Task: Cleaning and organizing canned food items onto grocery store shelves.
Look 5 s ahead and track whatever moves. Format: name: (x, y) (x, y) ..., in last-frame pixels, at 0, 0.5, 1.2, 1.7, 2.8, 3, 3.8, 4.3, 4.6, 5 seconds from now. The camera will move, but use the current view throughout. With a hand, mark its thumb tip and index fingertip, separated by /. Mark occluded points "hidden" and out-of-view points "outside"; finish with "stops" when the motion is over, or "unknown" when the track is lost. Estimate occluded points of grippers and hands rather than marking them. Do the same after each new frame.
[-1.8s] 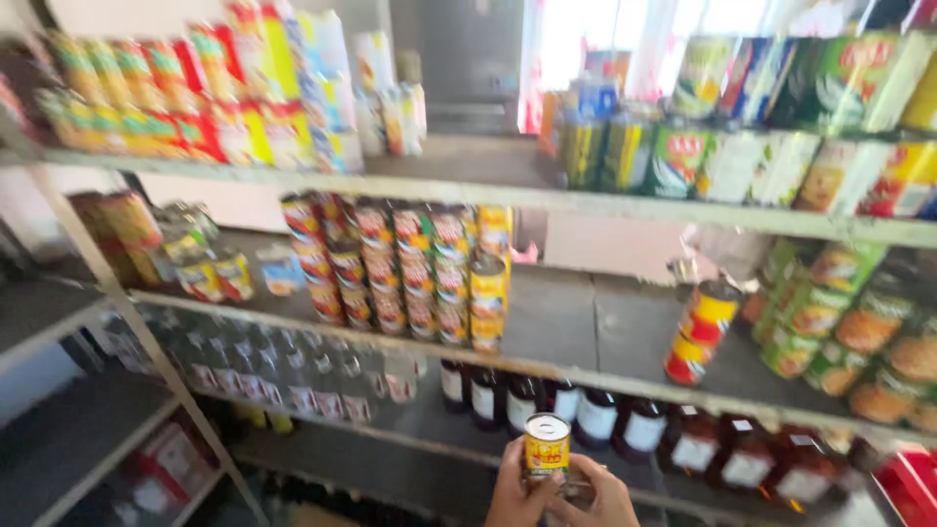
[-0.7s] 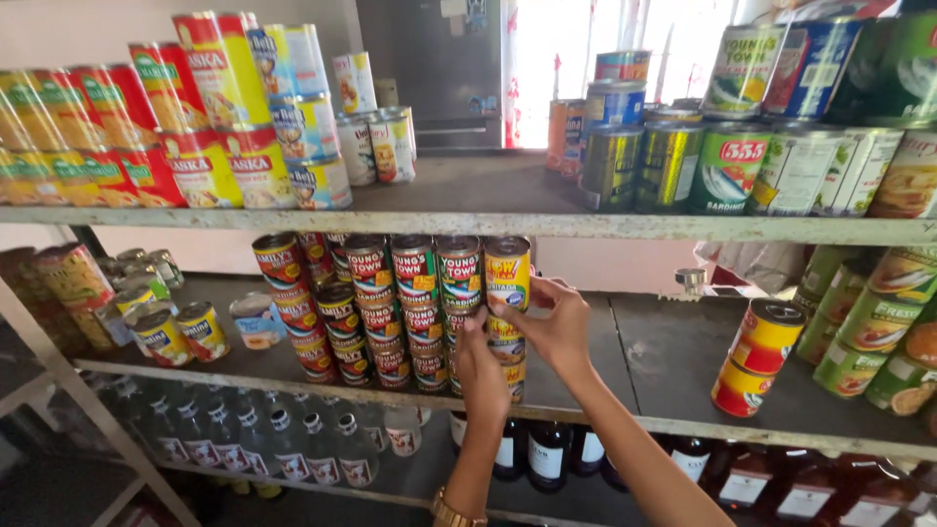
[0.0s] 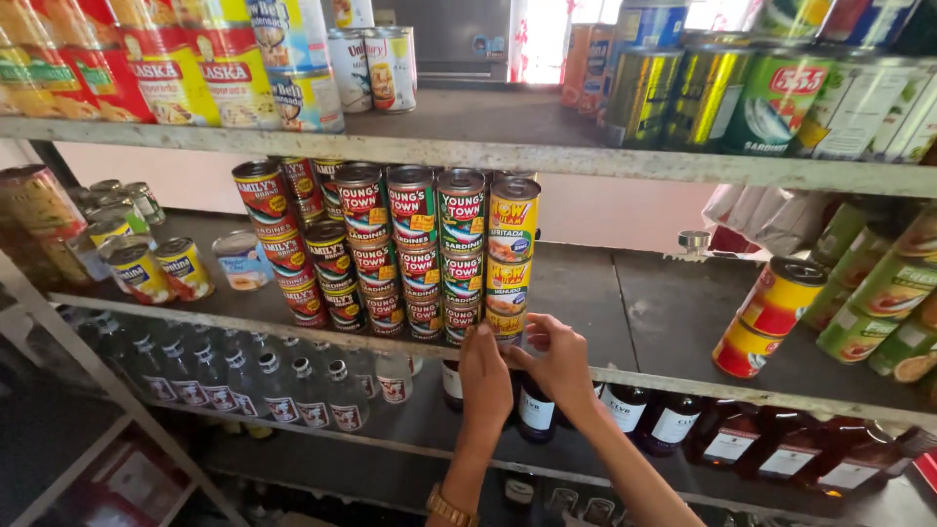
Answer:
yellow Wow Ulam can: (512, 218) (512, 218) (512, 218) (512, 218) (512, 218) (512, 218) (512, 218) (503, 219) (513, 204) (520, 197)
stack of yellow Wow Ulam cans: (507, 297) (502, 301) (508, 304) (508, 304) (508, 304) (508, 304) (508, 304) (500, 296) (509, 274) (517, 259)
left hand: (484, 329)/(497, 331) (494, 342)/(500, 336) (515, 357)/(504, 343) (561, 330)/(524, 315) (548, 281)/(521, 281) (535, 280)/(509, 282) (551, 307)/(533, 302) (483, 348)/(478, 329) (502, 326)/(499, 310) (514, 309)/(514, 299)
right hand: (507, 348)/(528, 316) (504, 347)/(511, 323) (523, 322)/(532, 303) (518, 287)/(505, 285) (527, 282)/(523, 274) (520, 276)/(520, 271) (520, 298)/(531, 280) (494, 340)/(503, 318) (503, 315)/(514, 299) (511, 298)/(524, 286)

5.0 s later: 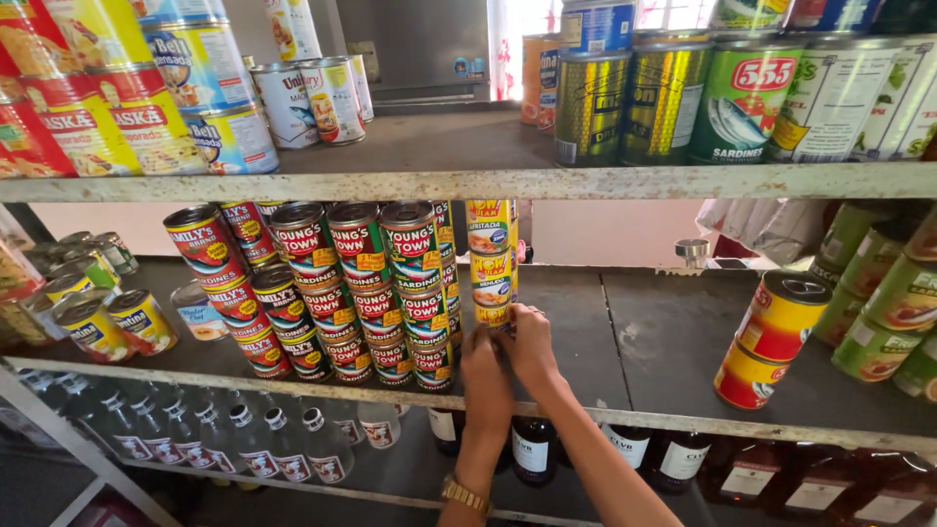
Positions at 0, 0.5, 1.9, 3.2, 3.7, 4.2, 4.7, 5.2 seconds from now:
left hand: (494, 343)/(494, 331) (498, 334)/(498, 323) (502, 329)/(493, 310) outside outside outside outside outside
right hand: (493, 329)/(507, 316) (499, 319)/(507, 304) (502, 319)/(511, 302) outside outside outside outside outside

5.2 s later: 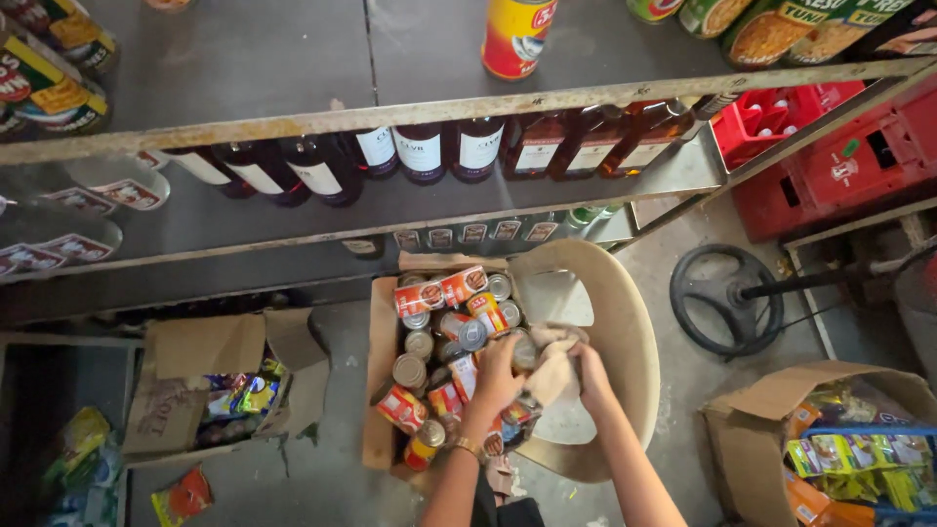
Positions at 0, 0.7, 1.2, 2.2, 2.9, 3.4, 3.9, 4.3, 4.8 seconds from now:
beige cleaning cloth: (553, 365) (501, 376) (537, 472) outside (442, 518) outside outside (315, 462) (347, 488)
red and yellow 555 can: (520, 353) (477, 379) hidden hidden hidden hidden hidden hidden outside
left hand: (526, 370)/(520, 335) (468, 349)/(485, 342) (507, 469)/(493, 399) outside/(397, 436) outside/(431, 486) outside/(451, 482) (289, 363)/(357, 338) (313, 374)/(361, 342) (327, 321)/(400, 319)
right hand: (571, 351)/(560, 346) (509, 393)/(516, 336) (508, 438)/(495, 419) outside outside/(417, 518) outside outside outside outside

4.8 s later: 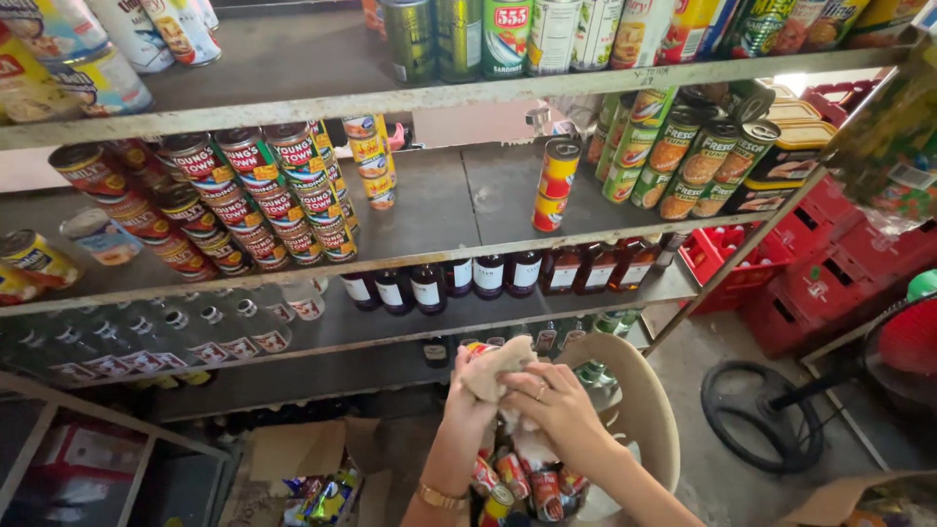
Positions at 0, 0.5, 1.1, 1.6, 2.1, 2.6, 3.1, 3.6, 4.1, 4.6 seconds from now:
beige cleaning cloth: (501, 372) (515, 380) (496, 367) (502, 347) (500, 336) (496, 339) (505, 347) (518, 360) (525, 419) (513, 429)
red and yellow 555 can: (477, 356) (477, 358) hidden hidden (502, 386) (503, 390) (503, 393) (506, 385) (500, 439) (503, 364)
left hand: (459, 347)/(498, 344) (455, 344)/(495, 347) (501, 376)/(503, 356) (490, 363)/(493, 345) (486, 349)/(495, 350) (486, 364)/(493, 353) (482, 358)/(499, 355) (482, 360)/(503, 363) (488, 414)/(497, 412) (512, 365)/(490, 345)
right hand: (534, 423)/(509, 399) (543, 424)/(517, 404) (520, 391)/(493, 355) (521, 387)/(498, 347) (516, 358)/(513, 320) (511, 371)/(503, 335) (528, 379)/(524, 339) (527, 341)/(510, 325) (522, 418)/(538, 399) (506, 382)/(508, 352)

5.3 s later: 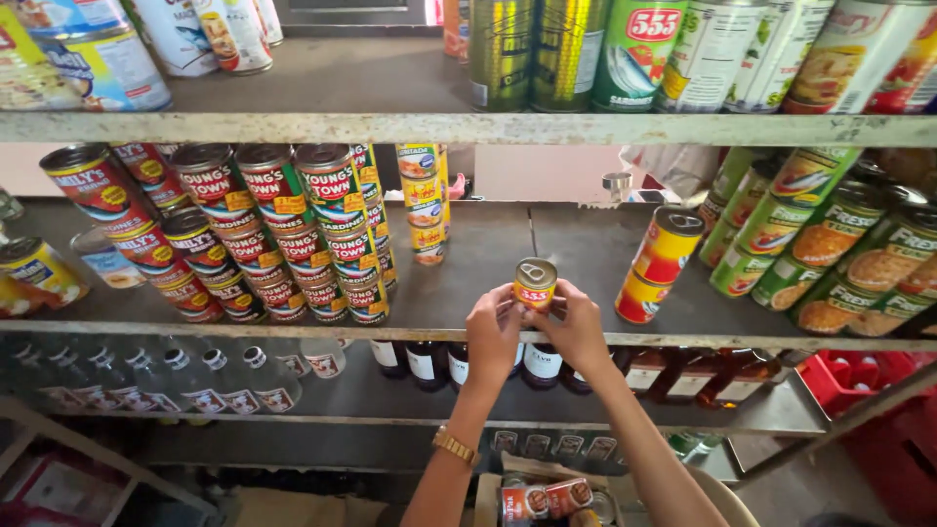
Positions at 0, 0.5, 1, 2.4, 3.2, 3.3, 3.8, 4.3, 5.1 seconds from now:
yellow Wow Ulam can: (417, 160) (417, 160) (411, 149) (390, 183) (380, 188) (380, 188) (379, 177) stops
stack of yellow Wow Ulam cans: (426, 222) (426, 222) (423, 203) (406, 267) (399, 271) stops
stack of yellow Wow Ulam cans: (444, 195) (444, 195) (444, 195) (444, 195) (444, 195) (444, 195) (444, 195) (444, 195) (423, 195)
left hand: (518, 304)/(514, 285) (456, 276)/(445, 270) (410, 233)/(432, 230) (416, 312)/(394, 295) (413, 318)/(387, 302) (413, 319)/(388, 300) (467, 257)/(444, 251) (426, 215)/(431, 217) (444, 239)/(418, 238)
right hand: (526, 313)/(538, 283) (498, 302)/(512, 268) (421, 243)/(438, 221) (417, 306)/(427, 283) (415, 313)/(424, 288) (413, 312)/(425, 289) (482, 254)/(487, 239) (436, 219)/(457, 195) (430, 244)/(438, 226)

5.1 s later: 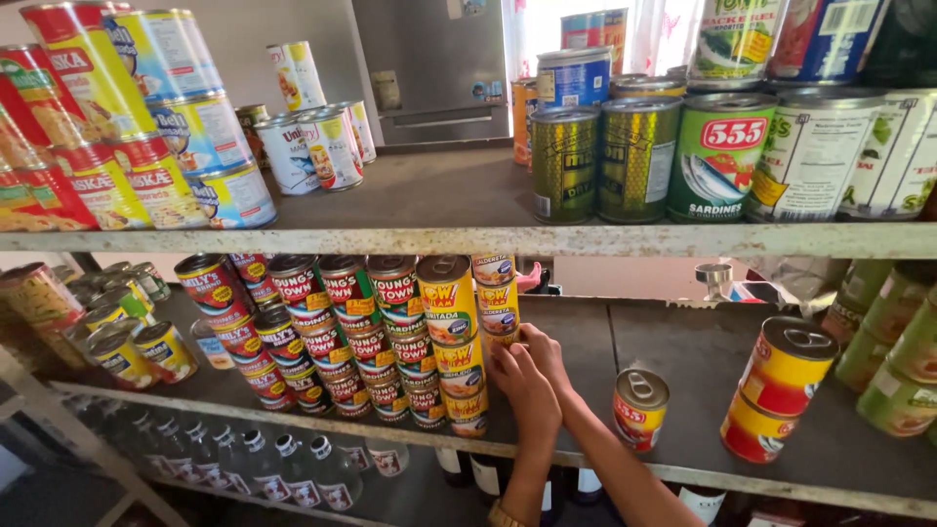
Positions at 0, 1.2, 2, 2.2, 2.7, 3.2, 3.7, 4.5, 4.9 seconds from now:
stack of yellow Wow Ulam cans: (498, 305) (489, 315) (495, 328) stops
red and yellow 555 can: (638, 408) (638, 408) (638, 408) (622, 409) (535, 400) (519, 395) (526, 404) stops
left hand: (518, 347)/(492, 342) (553, 385)/(499, 381) (616, 418)/(593, 382) (615, 423)/(601, 393) (521, 423)/(506, 404) (504, 428)/(494, 402) (517, 481)/(510, 463) outside outside
right hand: (503, 349)/(513, 329) (511, 354)/(495, 356) (640, 427)/(666, 397) (620, 436)/(638, 400) (542, 428)/(542, 388) (520, 422)/(529, 385) (583, 469)/(595, 428) outside outside

